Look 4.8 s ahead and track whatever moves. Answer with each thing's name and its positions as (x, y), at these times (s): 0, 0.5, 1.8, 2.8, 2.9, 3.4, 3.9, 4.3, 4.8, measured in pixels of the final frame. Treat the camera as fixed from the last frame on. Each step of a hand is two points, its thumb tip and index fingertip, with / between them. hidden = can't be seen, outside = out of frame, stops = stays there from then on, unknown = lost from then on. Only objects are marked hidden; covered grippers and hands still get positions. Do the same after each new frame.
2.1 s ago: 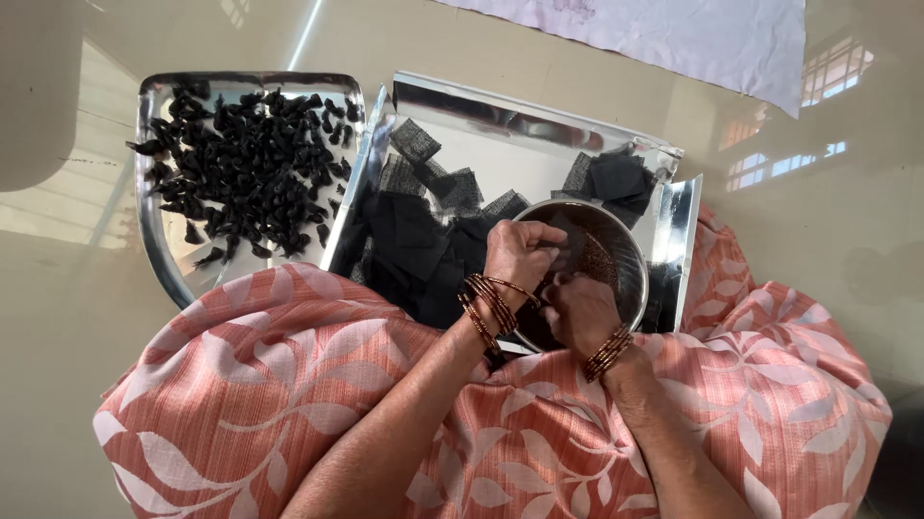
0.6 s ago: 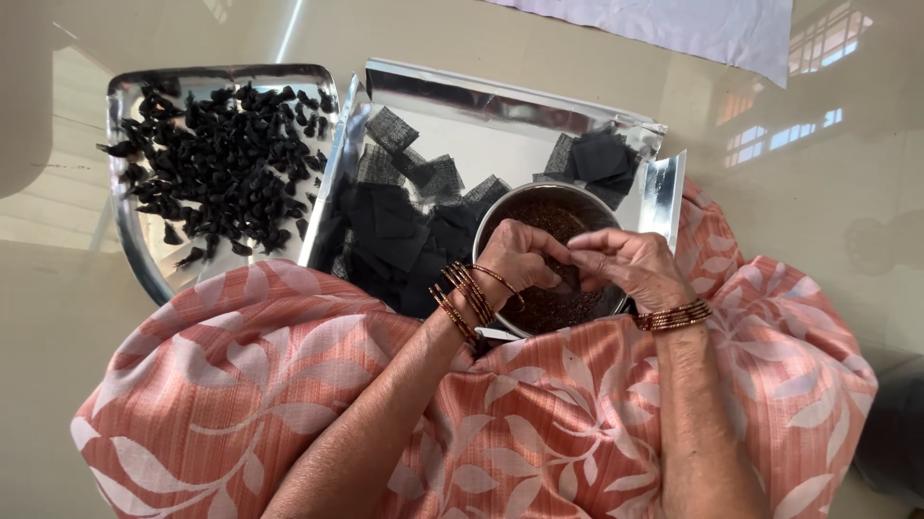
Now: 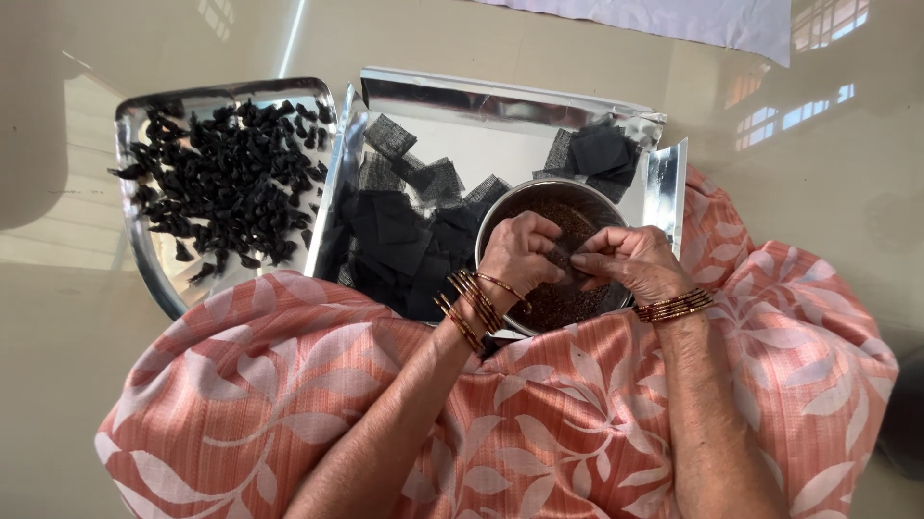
left hand: (561, 277)/(556, 237) (545, 253)/(546, 250) (546, 240)/(548, 241) (541, 241)/(554, 227) (552, 244)/(556, 232) (550, 240)/(549, 237) (553, 251)/(562, 242) (566, 248)/(561, 241) (547, 252)/(544, 250)
right hand: (578, 259)/(580, 257) (592, 249)/(589, 242) (585, 248)/(579, 242) (600, 243)/(586, 231) (605, 246)/(590, 233) (566, 266)/(561, 253) (574, 258)/(577, 229) (582, 251)/(581, 239) (566, 249)/(565, 240)

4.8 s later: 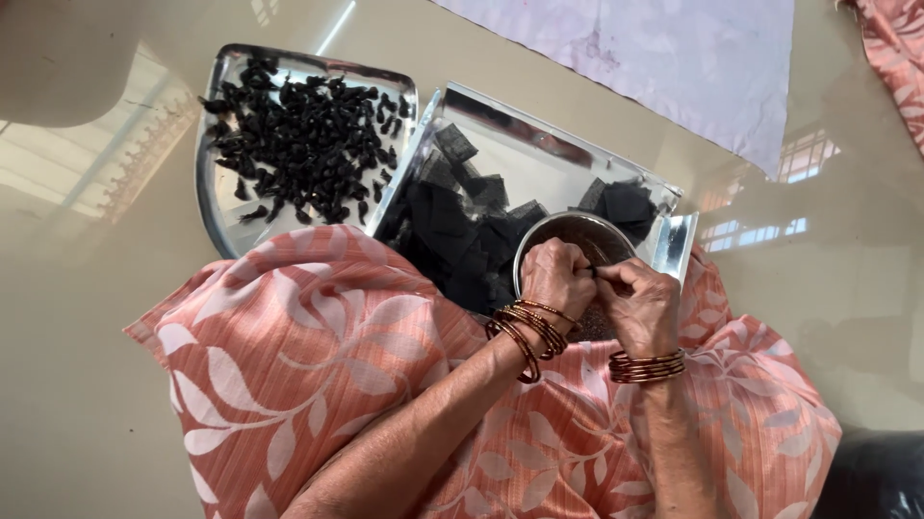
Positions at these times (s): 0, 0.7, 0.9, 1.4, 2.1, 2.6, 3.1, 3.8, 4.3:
black cloth square: (593, 271) (601, 278) (603, 288) (619, 303) (622, 304) (627, 304) (620, 336) (614, 336) hidden
left hand: (582, 274)/(579, 273) (599, 261)/(586, 277) (601, 270)/(601, 283) (608, 296)/(608, 294) (615, 306)/(610, 303) (615, 309)/(614, 315) (612, 337)/(613, 330) (605, 342)/(605, 341) (607, 366)/(605, 357)
right hand: (599, 275)/(599, 267) (598, 286)/(598, 278) (609, 293)/(608, 283) (626, 305)/(620, 296) (628, 309)/(631, 299) (634, 319)/(636, 296) (631, 341)/(630, 329) (629, 351)/(628, 346) (622, 367)/(608, 371)

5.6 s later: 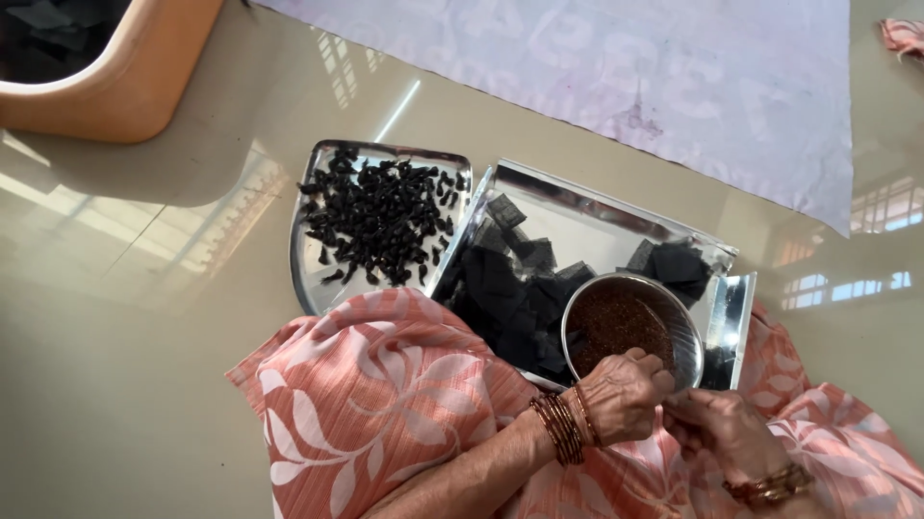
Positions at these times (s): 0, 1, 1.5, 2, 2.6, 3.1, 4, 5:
black cloth square: (536, 255) (536, 255) (536, 255) (536, 255) (545, 248) (606, 244) (606, 257) (597, 298)
left hand: (655, 410)/(660, 393) (668, 411)/(666, 415) (641, 403)/(679, 385) (400, 202)/(398, 203) (516, 270)/(521, 263) (561, 267)/(563, 229) (572, 270)/(566, 280) (576, 298)/(579, 298)
right hand: (679, 399)/(674, 416) (668, 421)/(671, 393) (680, 392)/(662, 405) (614, 337)/(614, 352) (597, 367)/(599, 356) (614, 344)/(616, 346) (616, 338)/(629, 339) (599, 361)/(611, 345)

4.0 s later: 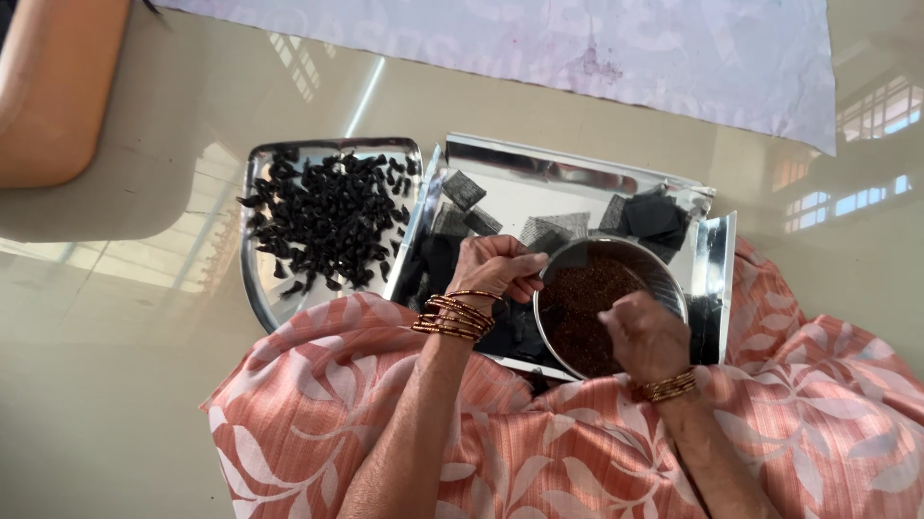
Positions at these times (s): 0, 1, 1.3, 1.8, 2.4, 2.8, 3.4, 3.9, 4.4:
black cloth square: (557, 242) (563, 282) (552, 285) (584, 308) (605, 306) (599, 302) (595, 303) (587, 296) (575, 301)
left hand: (539, 252)/(534, 262) (552, 277)/(555, 277) (549, 277)/(554, 273) (589, 306)/(599, 296) (589, 305)/(600, 298) (581, 307)/(586, 301) (577, 289)/(578, 291) (564, 292)/(574, 280) (569, 300)/(576, 294)
right hand: (602, 312)/(616, 311) (588, 337)/(600, 318) (586, 335)/(582, 330) (597, 299)/(600, 299) (623, 288)/(619, 282) (614, 292)/(614, 294) (622, 299)/(616, 291) (615, 309)/(606, 293) (593, 307)/(588, 283)

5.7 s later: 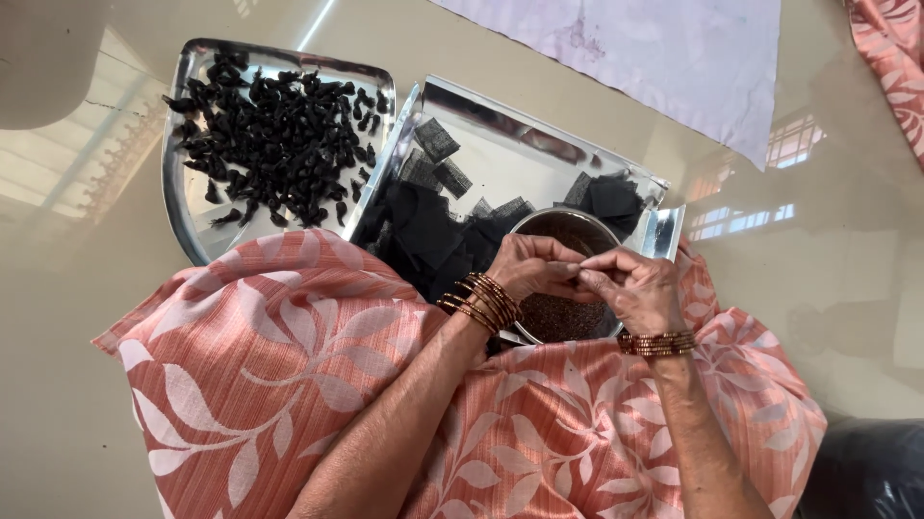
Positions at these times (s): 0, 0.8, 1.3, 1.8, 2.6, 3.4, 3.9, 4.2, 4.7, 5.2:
black cloth square: (579, 274) (587, 278) (586, 291) hidden hidden (591, 302) hidden hidden hidden hidden
left hand: (574, 266)/(579, 260) (580, 284)/(581, 277) (571, 283)/(571, 286) (576, 310)/(581, 306) (568, 310)/(576, 304) (590, 311)/(588, 298) (600, 314)/(599, 306) (591, 313)/(592, 313) (592, 350)/(608, 339) (582, 350)/(584, 347)
right hand: (585, 275)/(583, 265) (595, 283)/(590, 277) (599, 298)/(596, 267) (609, 332)/(590, 299) (601, 322)/(598, 312) (600, 303)/(596, 299) (595, 299)/(596, 317) (612, 321)/(605, 300) (609, 326)/(604, 341) (606, 359)/(591, 331)

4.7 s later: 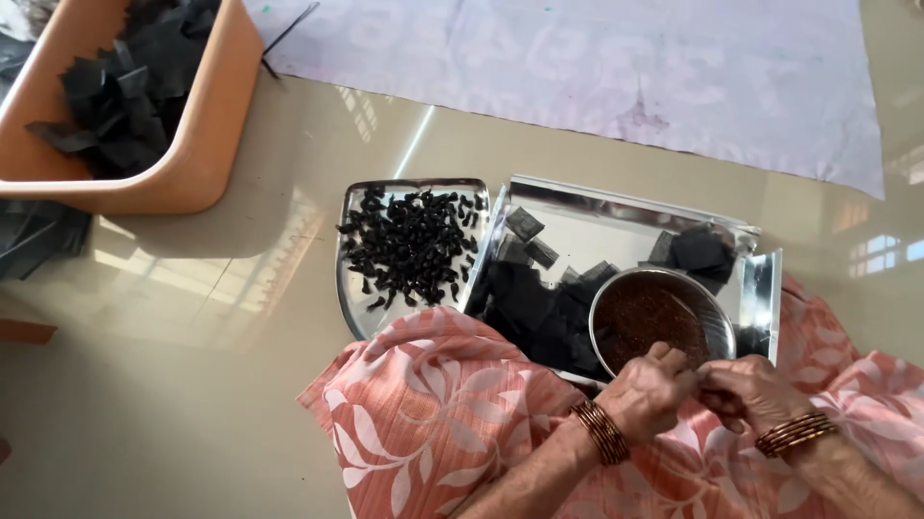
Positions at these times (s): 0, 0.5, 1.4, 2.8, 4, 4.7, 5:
black cloth square: hidden hidden hidden hidden (533, 290) (594, 291) (632, 297)
left hand: (672, 397)/(686, 385) (663, 398)/(663, 395) (655, 414)/(665, 404) (597, 373)/(600, 369) (526, 269)/(519, 285) (566, 291)/(568, 274) (606, 310)/(609, 296)
right hand: (699, 374)/(698, 391) (696, 409)/(672, 379) (693, 433)/(679, 389) (609, 357)/(610, 370) (549, 276)/(547, 275) (625, 287)/(625, 274) (667, 291)/(673, 279)

